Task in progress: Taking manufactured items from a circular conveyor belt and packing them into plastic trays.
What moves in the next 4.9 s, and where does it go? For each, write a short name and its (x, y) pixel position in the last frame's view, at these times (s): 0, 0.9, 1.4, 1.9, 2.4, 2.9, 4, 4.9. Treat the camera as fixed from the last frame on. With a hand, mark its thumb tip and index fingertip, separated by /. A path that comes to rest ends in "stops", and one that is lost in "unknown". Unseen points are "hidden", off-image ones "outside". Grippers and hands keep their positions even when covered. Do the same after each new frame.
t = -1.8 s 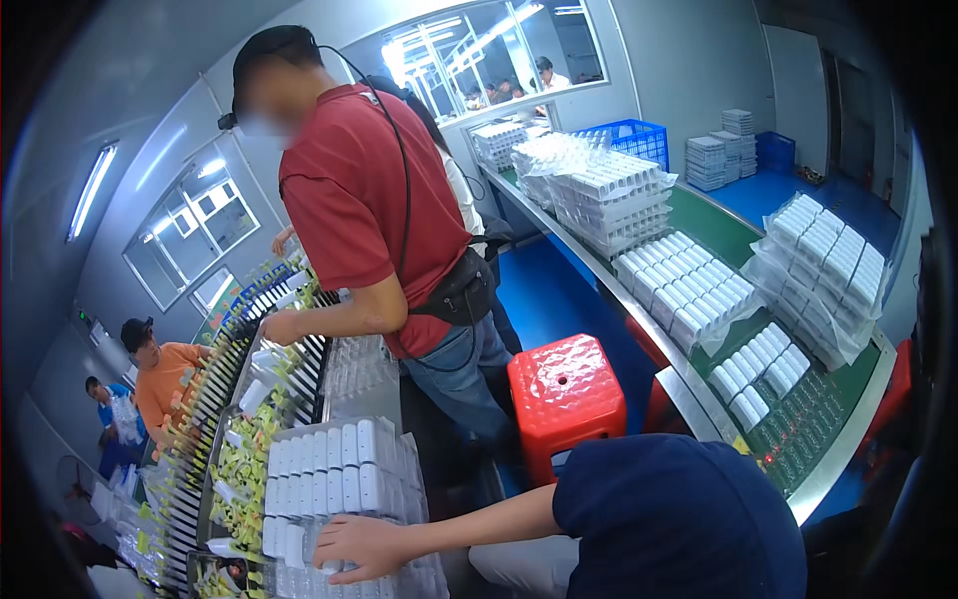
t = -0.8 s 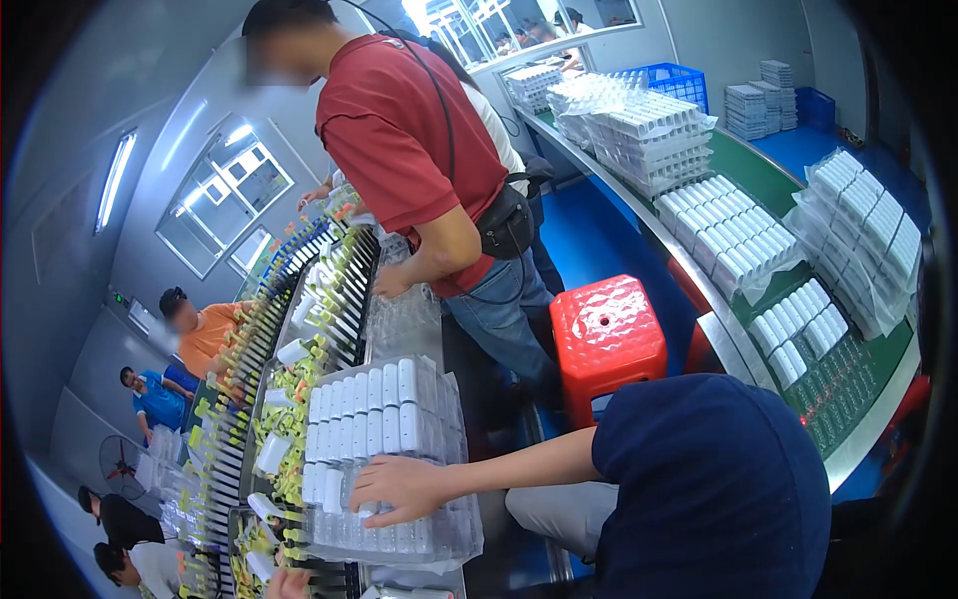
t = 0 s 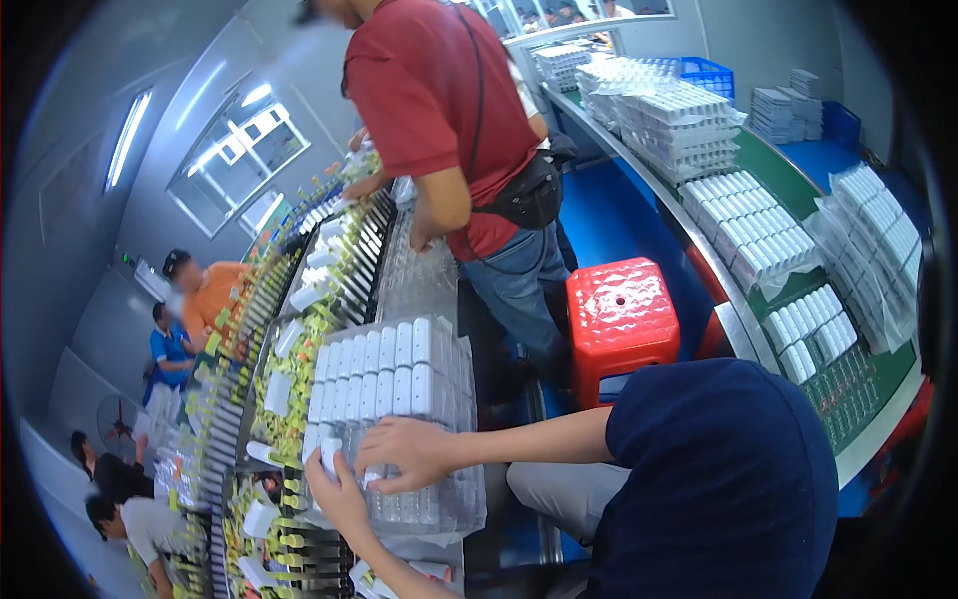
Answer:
white plastic casing: (331, 457) (330, 449) (331, 451) (327, 454) (311, 458) stops
left hand: (337, 458)/(321, 453) (336, 449)/(322, 444) (332, 452)/(320, 449) (332, 452)/(321, 448) (317, 455)/(304, 449) stops

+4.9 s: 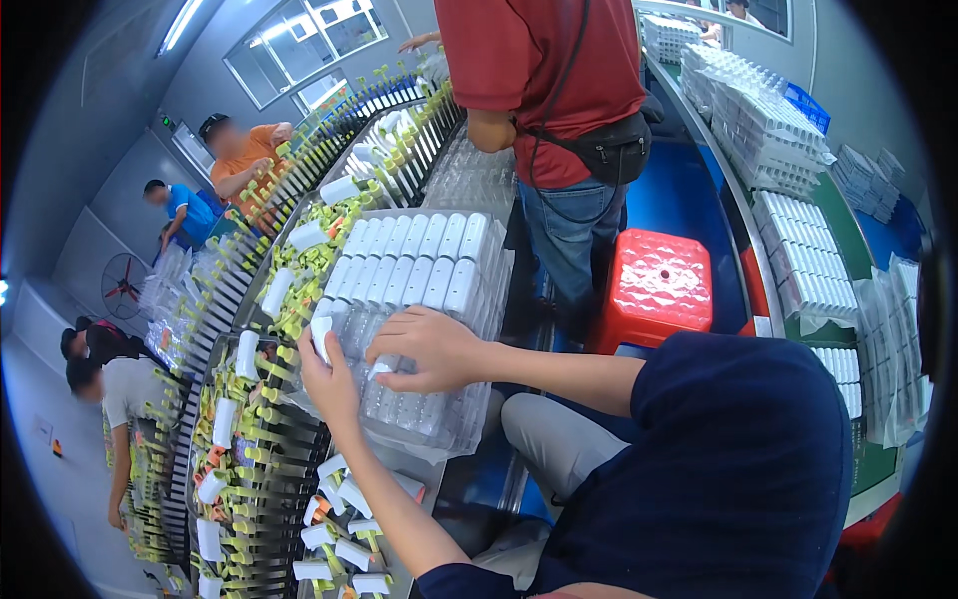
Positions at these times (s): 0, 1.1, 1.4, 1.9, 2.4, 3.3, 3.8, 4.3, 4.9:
white plastic casing: (322, 337) (345, 346) stops
white casing on green clip fixture: hidden hidden hidden (351, 554) (347, 546) (274, 550) (205, 510) (198, 559) outside
left hand: (329, 337)/(314, 330) (280, 387)/(275, 377) (312, 508)/(311, 498) (373, 568)/(376, 562) (377, 560)/(374, 556) (297, 554)/(295, 552) (224, 506)/(227, 509) (216, 561)/(220, 564) outside
right hand: (386, 383)/(379, 365) (357, 244)/(356, 229) (337, 204)/(346, 189) (317, 243)/(314, 235) (232, 270)/(219, 259) (439, 435)/(400, 424) (460, 397)/(443, 389) (450, 395)/(436, 390) (468, 360)/(455, 357)

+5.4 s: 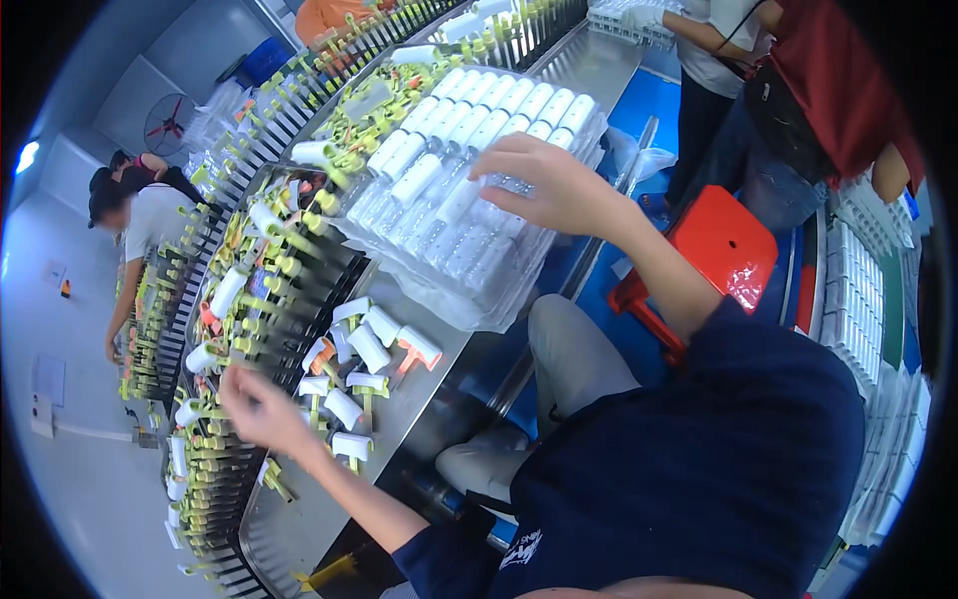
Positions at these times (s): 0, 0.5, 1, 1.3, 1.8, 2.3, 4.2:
white plastic casing: (416, 178) (420, 179) (236, 284) (227, 288) (202, 341) (183, 400) hidden
white plastic casing: (460, 199) (453, 206) (445, 203) (455, 199) (450, 206) (378, 86) hidden
white plastic casing: (386, 151) (386, 151) (386, 151) (386, 151) (386, 151) (386, 151) (365, 133)
left hand: (241, 374)/(232, 370) (427, 186)/(413, 168) (222, 260)/(235, 272) (214, 269)/(219, 288) (220, 333)/(200, 345) (194, 397)/(175, 396) (369, 132)/(351, 132)
right hand: (492, 197)/(480, 182) (450, 230)/(446, 206) (447, 220)/(445, 200) (445, 220)/(447, 197) (445, 225)/(446, 202) (371, 98)/(370, 77) (405, 182)/(402, 156)

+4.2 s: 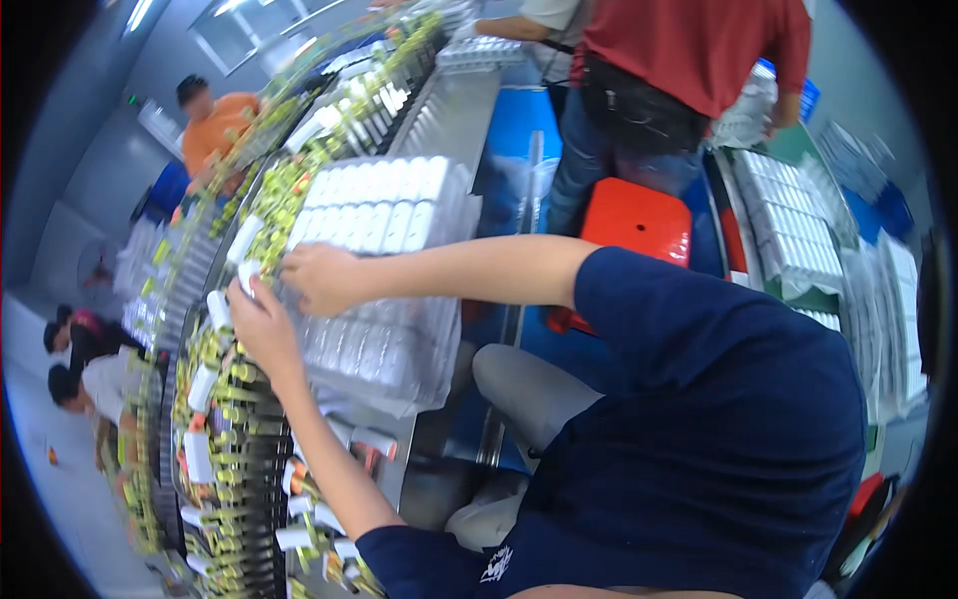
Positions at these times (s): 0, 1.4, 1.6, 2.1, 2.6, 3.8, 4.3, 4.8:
white plastic casing: (250, 277) (198, 382) (198, 417) hidden hidden hidden hidden hidden
white plastic casing: (287, 276) (220, 227) (216, 299) hidden hidden hidden hidden hidden
white plastic casing: hidden hidden hidden hidden (294, 240) (180, 410) (181, 466) (195, 539)
left hand: (253, 275)/(240, 277) (212, 369)/(186, 370) (208, 414)/(184, 415) (195, 395)/(184, 387) (298, 238)/(293, 245) (192, 406)/(182, 406) (186, 471)/(179, 470) (222, 551)/(193, 552)
right hand: (302, 308)/(291, 283) (220, 231)/(228, 209) (215, 307)/(221, 292) (279, 318)/(261, 298) (395, 267)/(382, 258) (391, 252)/(385, 247) (391, 252)/(385, 247) (387, 260)/(381, 254)

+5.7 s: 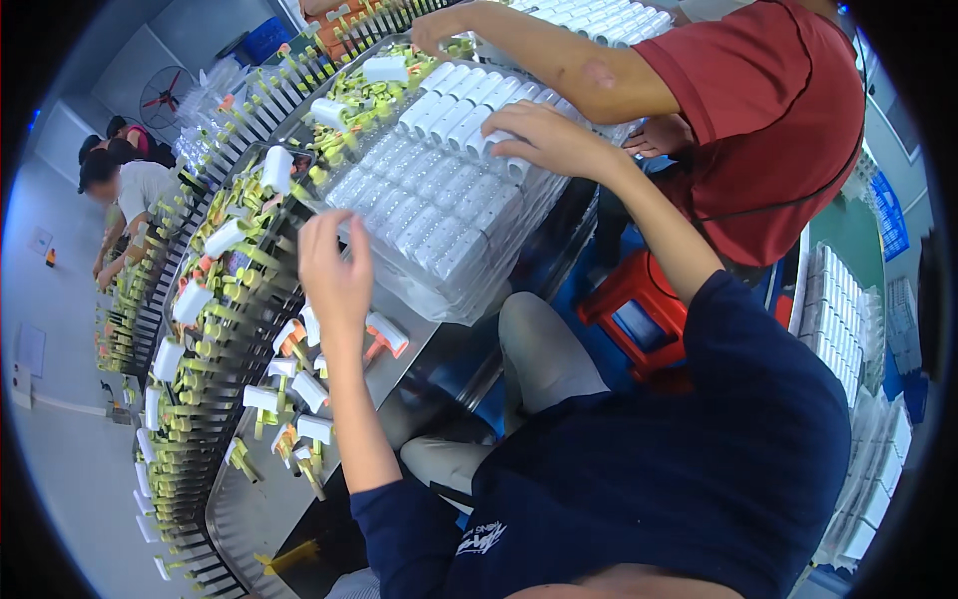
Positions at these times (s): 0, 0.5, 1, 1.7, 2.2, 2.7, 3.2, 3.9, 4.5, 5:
white plastic casing: (498, 144) (456, 162) (455, 164) (450, 167) (456, 167) (451, 169) (458, 166) (455, 170) (174, 298) hidden
white plastic casing: (418, 112) (427, 106) (412, 99) (324, 107) (269, 138) (233, 217) (163, 345) hidden hidden hidden
left hand: (351, 223)/(347, 217) (429, 108)/(416, 110) (416, 103)/(404, 104) (335, 96)/(316, 114) (278, 131)/(267, 145) (256, 222)/(225, 216) (168, 343)/(150, 343) (173, 391)/(161, 390) (447, 130)/(441, 113) (458, 115)/(456, 101)
right hand: (494, 153)/(490, 137) (446, 141)/(448, 148) (439, 156)/(457, 170) (435, 152)/(454, 170) (433, 155)/(453, 173) (441, 154)/(458, 166) (446, 146)/(463, 161) (440, 159)/(451, 166) (168, 322)/(193, 299) (144, 411)/(140, 390)

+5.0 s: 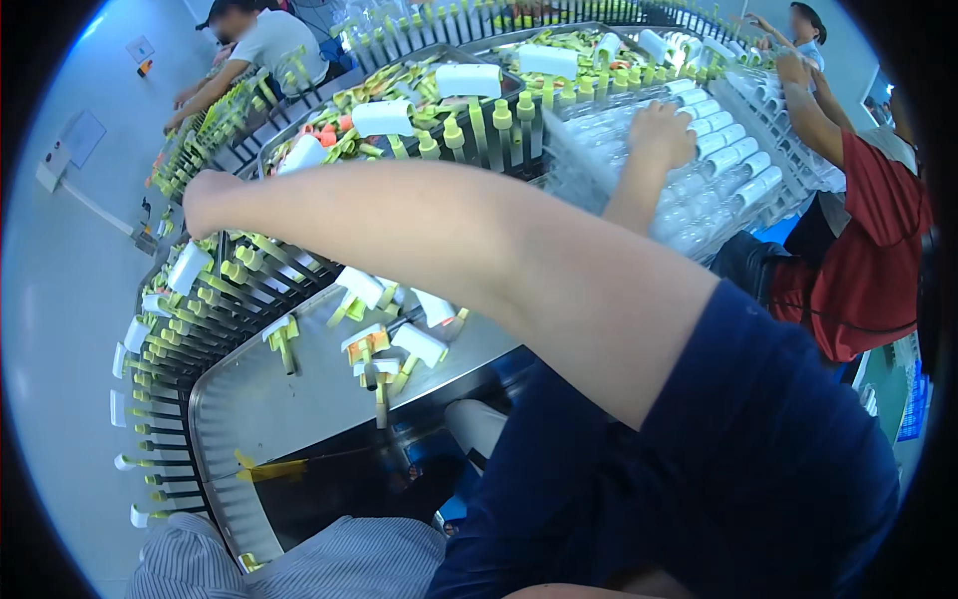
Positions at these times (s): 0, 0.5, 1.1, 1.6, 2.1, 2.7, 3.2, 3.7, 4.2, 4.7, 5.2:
white plastic casing: hidden hidden (679, 122) (680, 124) (658, 119) (674, 87) (604, 51) (531, 57) (492, 77) hidden hidden
white plastic casing: hidden hidden (765, 194) (765, 194) (765, 194) (765, 194) (765, 194) (765, 194) (752, 196) (748, 193) (669, 46)
left hand: (707, 132)/(702, 119) (691, 139)/(682, 119) (687, 137)/(665, 108) (677, 137)/(645, 112) (674, 136)/(649, 116) (675, 97)/(660, 85) (621, 52)/(607, 67) (546, 64)/(512, 64) (503, 84)/(478, 61) (693, 133)/(682, 126) (689, 128)/(678, 121)
right hand: (212, 223)/(220, 201) (202, 322)/(185, 305) (496, 238)/(483, 196) (764, 192)/(773, 155) (775, 413)/(774, 390) (739, 304)/(740, 283) (753, 246)/(753, 237) (749, 238)/(750, 231) (741, 196)/(744, 188) (739, 209)/(733, 185) (666, 54)/(663, 35)

